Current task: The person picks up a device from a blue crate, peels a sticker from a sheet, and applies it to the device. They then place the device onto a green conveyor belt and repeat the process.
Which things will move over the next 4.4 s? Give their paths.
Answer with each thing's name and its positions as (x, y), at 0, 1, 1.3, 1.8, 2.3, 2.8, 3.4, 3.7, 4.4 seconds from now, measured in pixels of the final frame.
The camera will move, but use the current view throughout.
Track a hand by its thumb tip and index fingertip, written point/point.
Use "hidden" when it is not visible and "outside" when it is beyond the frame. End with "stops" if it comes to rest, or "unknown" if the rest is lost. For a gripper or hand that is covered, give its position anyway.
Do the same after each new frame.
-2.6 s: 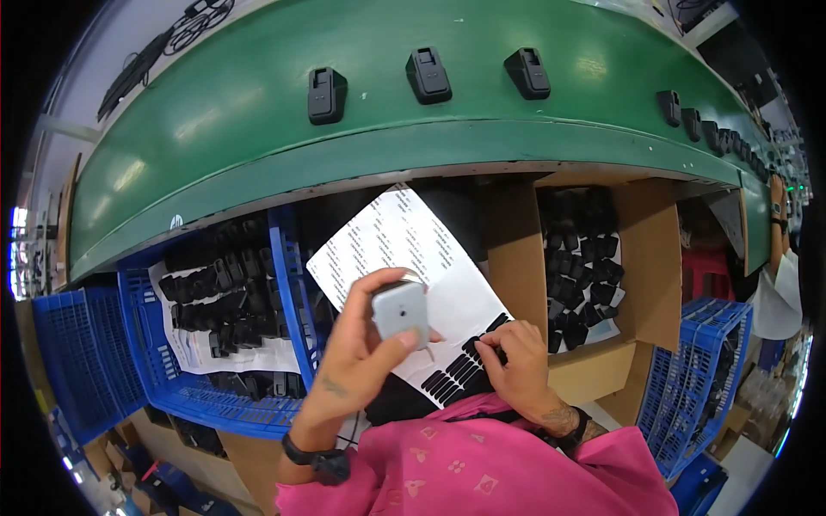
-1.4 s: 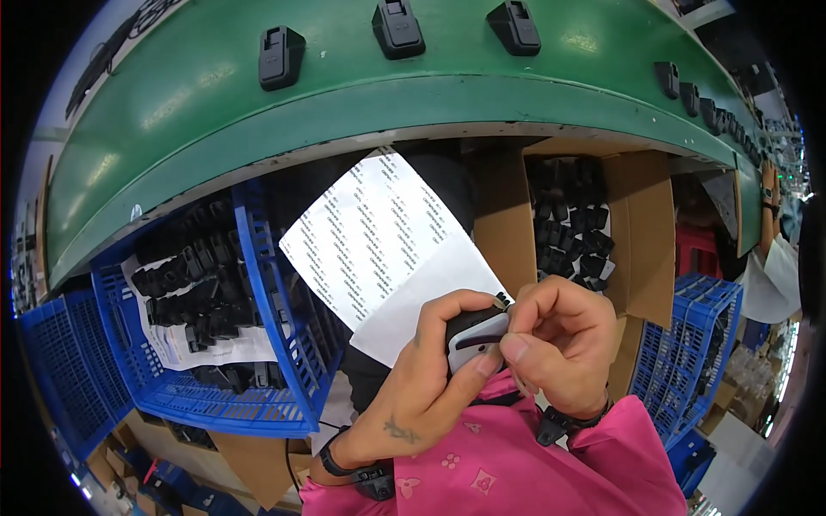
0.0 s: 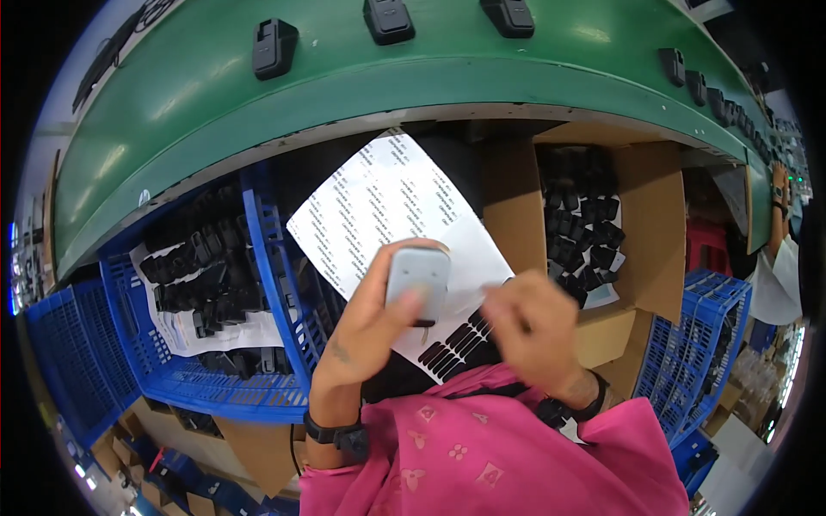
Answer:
black device with grey base: (418, 284) (423, 260) (462, 278) (468, 327) (462, 324) (463, 324) (460, 320) (381, 315) (189, 324)
black strip sticker: (422, 322) (436, 296) hidden hidden hidden hidden hidden hidden hidden
black strip sticker: hidden hidden (507, 342) (473, 329) (462, 325) (462, 325) (460, 317) (379, 305) hidden
left hand: (428, 294)/(433, 252) (423, 266)/(425, 228) (476, 302)/(470, 247) (482, 349)/(476, 288) (482, 346)/(470, 285) (483, 345)/(469, 288) (480, 340)/(463, 282) (402, 319)/(400, 287) (191, 317)/(191, 325)
right hand: (477, 329)/(476, 302) (448, 360)/(456, 355) (522, 341)/(542, 330) (510, 330)/(518, 318) (499, 326)/(507, 312) (498, 326)/(505, 314) (482, 311)/(503, 308) (536, 243)/(556, 263) (552, 248)/(565, 265)

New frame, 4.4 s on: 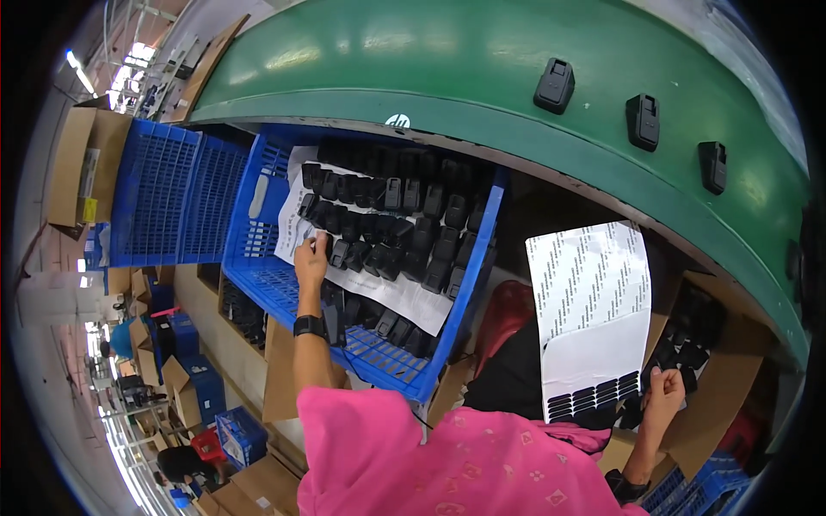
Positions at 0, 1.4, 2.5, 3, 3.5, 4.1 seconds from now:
black device with grey base: (555, 85) (636, 385) (628, 395) (627, 394) (625, 377) (607, 361)
black strip sticker: hidden hidden (640, 394) (640, 393) (632, 371) (606, 389)
left hand: (326, 239)/(317, 244) (639, 403)/(653, 365) (627, 411)/(646, 367) (627, 411)/(644, 367) (632, 385)/(633, 342) (605, 336)/(619, 329)
right hand: (661, 367)/(661, 385) (631, 405)/(638, 400) (657, 404)/(658, 400) (655, 400)/(659, 396) (613, 407)/(620, 393) (567, 418)/(579, 400)

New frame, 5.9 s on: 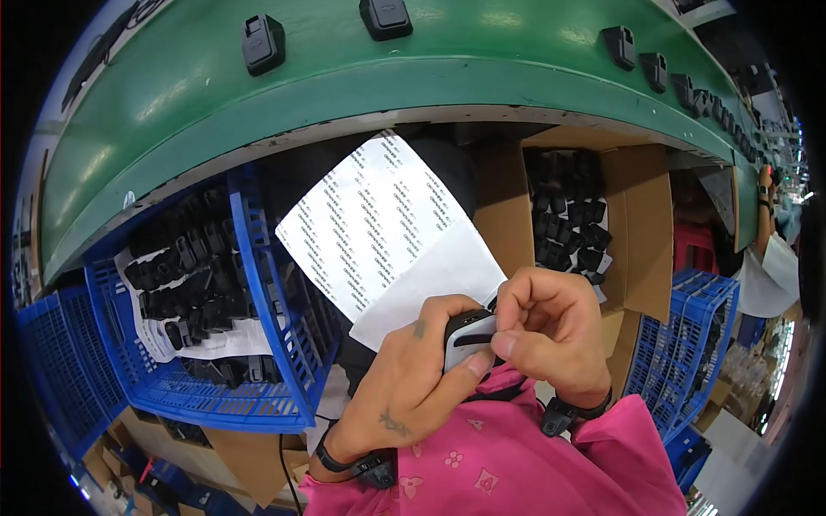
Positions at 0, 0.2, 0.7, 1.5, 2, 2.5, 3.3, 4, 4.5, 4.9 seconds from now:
black device with grey base: (469, 341) (468, 339) (464, 335) (443, 331) (283, 317) (161, 335) hidden hidden hidden hidden
black device with grey base: (263, 44) (263, 44) (263, 44) (263, 44) (263, 44) (263, 44) (263, 44) (418, 298) (452, 325) (453, 330)
black strip sticker: (474, 339) (471, 337) (467, 330) (442, 307) (278, 311) hidden hidden hidden hidden hidden
black strip sticker: hidden hidden hidden hidden hidden hidden hidden hidden (494, 355) (456, 336)
left hand: (487, 357)/(469, 309) (487, 354)/(468, 308) (482, 351)/(466, 309) (450, 333)/(445, 298) (296, 301)/(277, 300) (158, 331)/(160, 338) (257, 60)/(206, 41) (431, 321)/(424, 249) (468, 346)/(460, 283) (474, 351)/(467, 293)
right hand: (498, 340)/(506, 328) (496, 341)/(504, 329) (492, 331)/(501, 320) (513, 296)/(512, 285) (545, 255)/(541, 252) (552, 242)/(550, 244) (513, 295)/(514, 271) (479, 322)/(487, 309) (519, 360)/(533, 346) (495, 328)/(505, 323)

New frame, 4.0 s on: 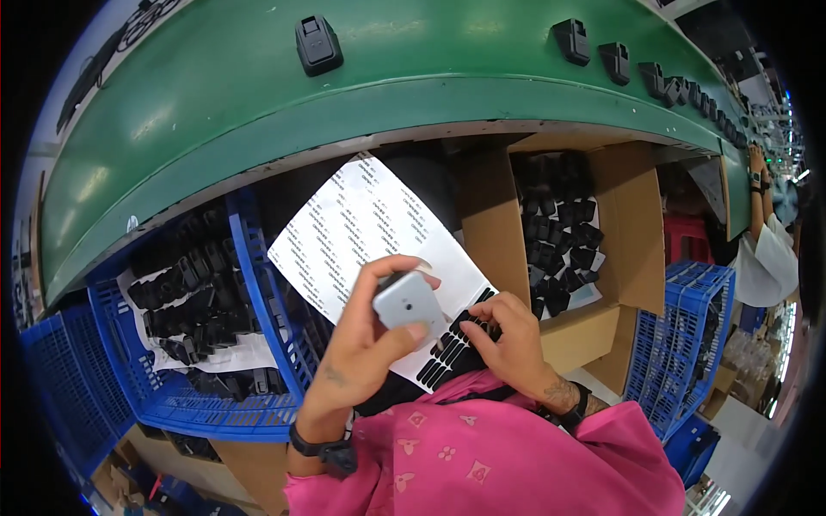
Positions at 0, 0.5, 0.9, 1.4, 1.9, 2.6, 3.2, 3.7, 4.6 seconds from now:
black device with grey base: (408, 307) (440, 330) (446, 336) (443, 330) (428, 315) (416, 304) (415, 305) (421, 306) (450, 339)
black strip sticker: hidden (481, 357) (444, 340) (439, 330) (416, 304) (427, 336) (427, 336) (439, 335) hidden
black strip sticker: hidden hidden hidden hidden hidden hidden hidden (464, 380) (452, 334)
left hand: (422, 327)/(413, 261) (457, 349)/(448, 291) (463, 353)/(455, 300) (461, 348)/(449, 296) (442, 323)/(431, 274) (400, 293)/(418, 263) (416, 293)/(419, 264) (433, 310)/(420, 267) (469, 350)/(445, 302)
right hand: (472, 326)/(479, 314) (505, 360)/(517, 347) (478, 332)/(489, 326) (472, 323)/(473, 315) (478, 304)/(477, 302) (463, 346)/(467, 326) (465, 347)/(476, 342) (485, 373)/(493, 366) (482, 331)/(485, 325)

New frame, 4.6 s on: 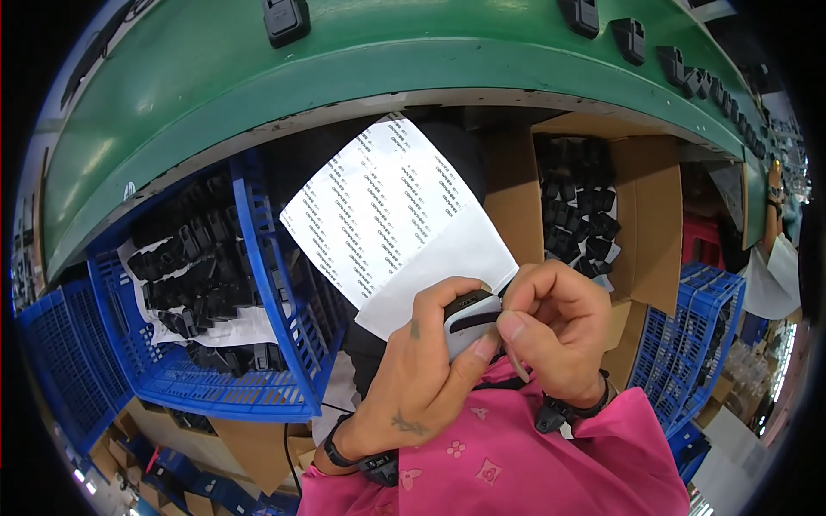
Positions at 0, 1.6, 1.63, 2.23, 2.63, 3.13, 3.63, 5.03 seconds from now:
black device with grey base: (472, 325) (277, 324) (277, 324) (277, 324) (277, 324) hidden hidden hidden
black device with grey base: (287, 19) (287, 19) (287, 19) (256, 12) (486, 252) (501, 290) (481, 317) (458, 286)
black strip sticker: hidden hidden hidden hidden hidden (534, 322) (483, 317) (451, 269)
left hand: (491, 338)/(468, 283) (262, 310)/(251, 306) (247, 296)/(240, 295) (277, 13)/(243, 6) (490, 283)/(492, 218) (504, 319)/(502, 257) (493, 337)/(487, 277) (461, 293)/(457, 242)
right hand: (509, 319)/(513, 312) (545, 248)/(552, 259) (546, 251)/(553, 262) (520, 295)/(527, 270) (529, 280)/(537, 274) (557, 323)/(570, 320) (524, 317)/(522, 308) (489, 305)/(490, 303)

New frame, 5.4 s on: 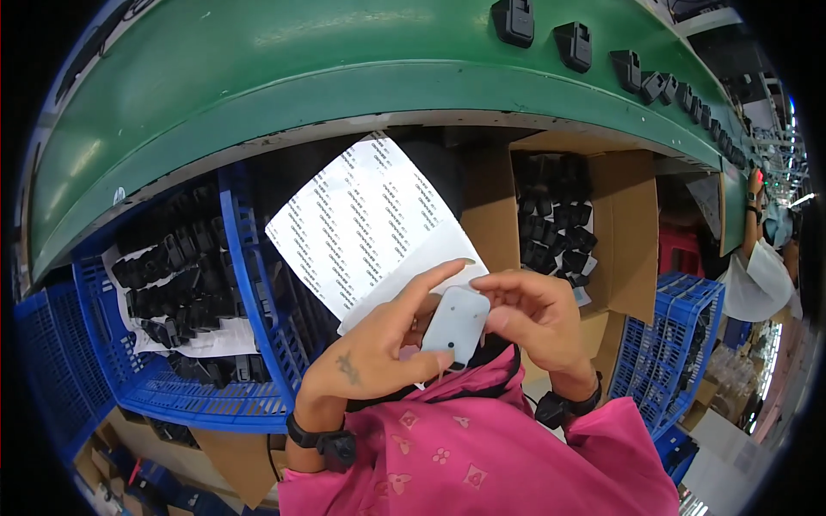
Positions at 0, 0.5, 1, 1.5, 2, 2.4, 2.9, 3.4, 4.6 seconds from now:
black device with grey base: (456, 325) (427, 285) (434, 289) (431, 287) (430, 290) (462, 342) (463, 342) (457, 339) (145, 336)
black strip sticker: (456, 366) (447, 317) (450, 320) (448, 319) (451, 321) hidden hidden hidden hidden
black strip sticker: hidden hidden hidden hidden (453, 380) (471, 345) (468, 338) (463, 336) hidden
left hand: (451, 355)/(465, 277) (451, 323)/(429, 237) (442, 328)/(433, 238) (441, 319)/(434, 240) (446, 315)/(440, 249) (482, 352)/(469, 299) (474, 351)/(463, 305) (473, 350)/(460, 306) (150, 334)/(141, 338)
right hand: (489, 317)/(483, 291) (468, 336)/(473, 312) (457, 346)/(462, 336) (460, 345)/(464, 336) (476, 377)/(485, 370) (509, 340)/(517, 334) (503, 334)/(509, 327) (493, 330)/(503, 322) (537, 253)/(539, 257)

